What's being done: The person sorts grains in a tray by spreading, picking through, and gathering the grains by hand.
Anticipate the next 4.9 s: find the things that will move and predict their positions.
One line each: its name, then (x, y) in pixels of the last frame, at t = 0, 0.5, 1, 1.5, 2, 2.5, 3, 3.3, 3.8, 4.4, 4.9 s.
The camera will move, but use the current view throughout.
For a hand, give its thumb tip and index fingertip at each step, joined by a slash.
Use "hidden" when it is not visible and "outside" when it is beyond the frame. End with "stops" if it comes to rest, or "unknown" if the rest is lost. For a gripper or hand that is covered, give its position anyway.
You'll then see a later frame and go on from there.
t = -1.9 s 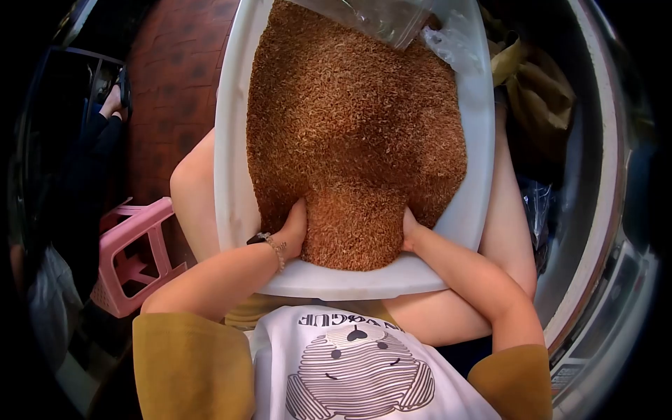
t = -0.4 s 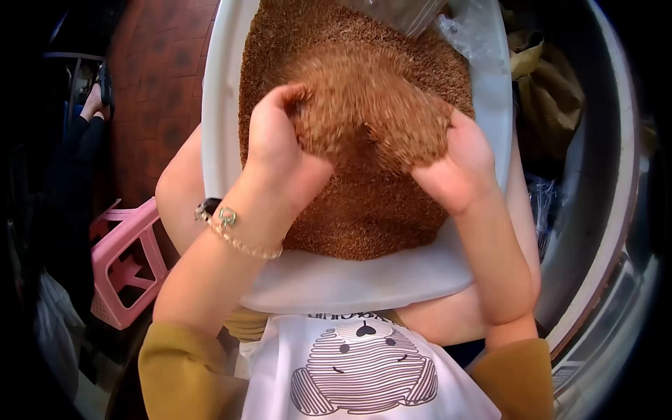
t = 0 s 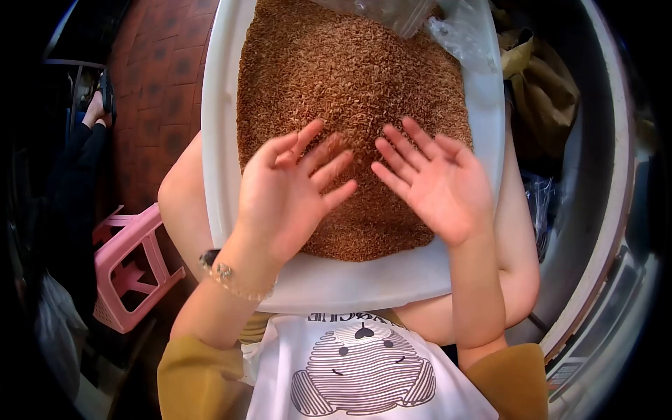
reddish-brown rice grains: (352, 126) (353, 138) (352, 148) (352, 136) (351, 138) (348, 141) (343, 141) (338, 141) (334, 151) (338, 147) (353, 137)
left hand: (293, 135)/(326, 128) (331, 244)/(340, 239) (286, 243)/(279, 230) (316, 230)/(316, 232) (317, 210)/(330, 213) (309, 209)/(327, 215) (311, 201)/(328, 209) (308, 206)/(323, 211) (312, 201)/(327, 206) (314, 203)/(332, 208) (332, 194)/(352, 195)
right hand: (439, 138)/(407, 122) (403, 219)/(407, 228) (418, 220)/(417, 223) (399, 222)/(391, 223) (376, 220)/(363, 217) (368, 217)/(354, 210) (346, 215)/(335, 212) (346, 233)/(341, 236) (339, 234)/(332, 236) (352, 212)/(338, 218) (375, 200)/(358, 203)

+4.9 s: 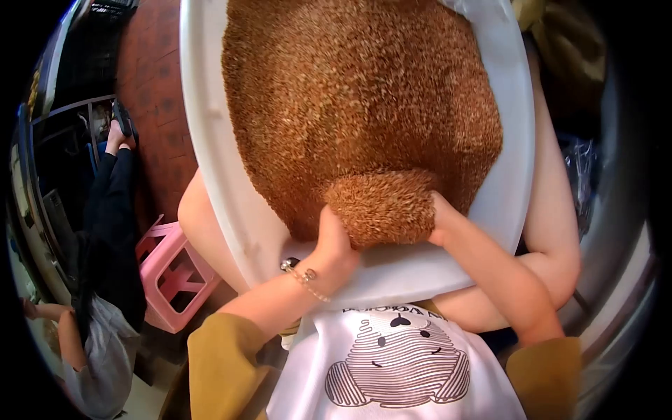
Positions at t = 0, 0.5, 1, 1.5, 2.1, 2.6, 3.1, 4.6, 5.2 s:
reddish-brown rice grains: (362, 121) (337, 103) (360, 108) (359, 117) (353, 120) (299, 138) (299, 131) (348, 105) (340, 111)
left hand: (345, 188)/(369, 184) (379, 111)/(397, 82) (313, 243)/(301, 231) (309, 217)/(303, 226) (304, 209)/(299, 217) (277, 198)/(270, 175) (303, 214)/(287, 175) (322, 219)/(309, 185) (320, 216)/(306, 178)
right hand: (398, 185)/(381, 189) (494, 102)/(459, 78) (460, 195)/(465, 202) (392, 205)/(380, 202) (329, 201)/(308, 207) (332, 128)/(297, 134) (381, 74)/(358, 62) (228, 120)/(226, 76) (408, 79)/(441, 43)

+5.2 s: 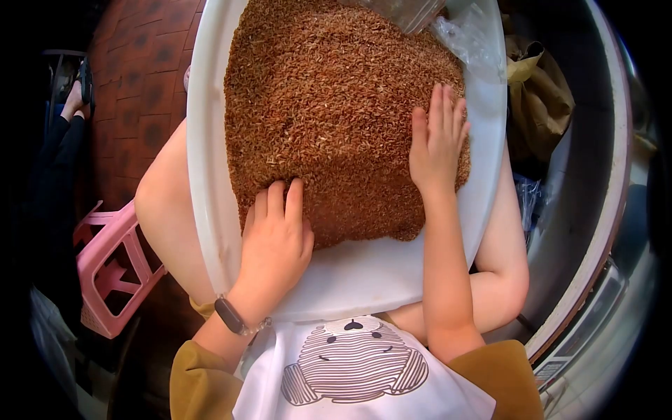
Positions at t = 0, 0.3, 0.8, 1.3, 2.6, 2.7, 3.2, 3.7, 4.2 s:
reddish-brown rice grains: (344, 124) (344, 124) (345, 130) (352, 129) (365, 168) (370, 184) (367, 172) (375, 170) (366, 154)
left hand: (302, 224)/(296, 183) (284, 214)/(276, 198) (282, 238)/(272, 247) (290, 236)/(278, 230) (336, 189)/(362, 191) (350, 168)/(377, 174) (357, 153)/(361, 117) (347, 164)/(353, 130) (395, 34)/(381, 5)
right hand: (413, 110)/(442, 85) (439, 164)/(448, 153) (402, 227)/(401, 230) (393, 221)/(392, 223) (383, 196)/(355, 195) (406, 174)/(374, 173) (392, 156)/(413, 124) (398, 159)/(415, 132) (399, 50)/(404, 26)

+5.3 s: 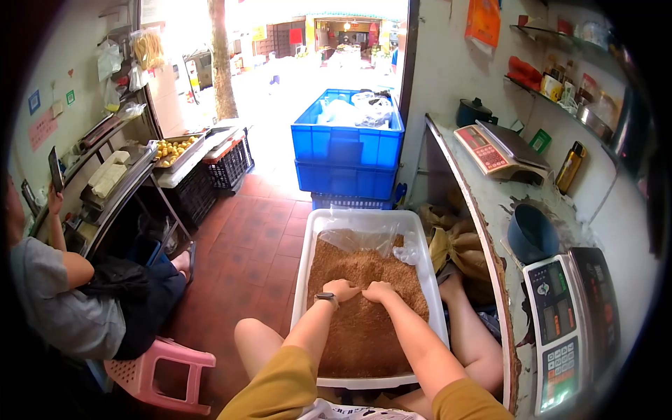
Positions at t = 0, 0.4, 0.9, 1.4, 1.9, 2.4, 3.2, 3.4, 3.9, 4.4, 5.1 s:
reddish-brown rice grains: (363, 310) (364, 312) (364, 312) (364, 314) (363, 318) (365, 334) (361, 332) stops
left hand: (360, 289)/(355, 288) (357, 303)/(350, 305) (350, 312)/(350, 317) (337, 320)/(331, 316) (335, 322)/(334, 316) (340, 316)/(340, 314) (342, 313)/(341, 306) (344, 313)/(344, 301) (364, 330)/(360, 312) (371, 333)/(367, 315) (361, 309)/(370, 314)
right hand: (361, 292)/(372, 293) (359, 307)/(371, 306) (361, 320)/(370, 319) (377, 318)/(378, 318) (381, 312)/(383, 308) (403, 302)/(411, 291) (375, 306)/(379, 293) (377, 303)/(374, 294) (371, 302)/(354, 298) (395, 295)/(390, 295) (368, 314)/(364, 326)

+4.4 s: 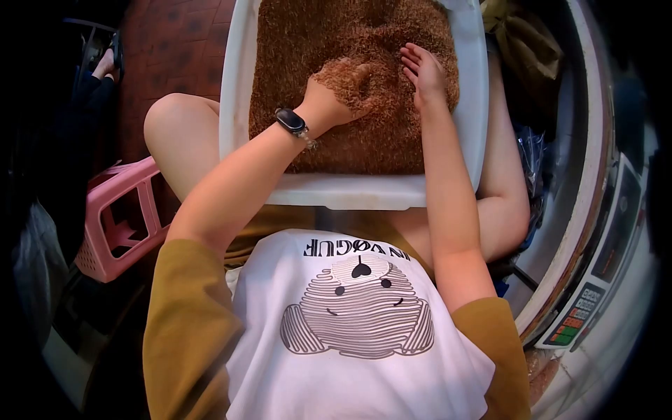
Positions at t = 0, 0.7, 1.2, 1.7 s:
left hand: (370, 99)/(366, 66) (359, 52)/(376, 64) (321, 33)/(310, 27) (315, 59)/(303, 41)
right hand: (419, 45)/(407, 42) (369, 65)/(356, 82) (358, 81)/(347, 91) (425, 64)/(424, 62)

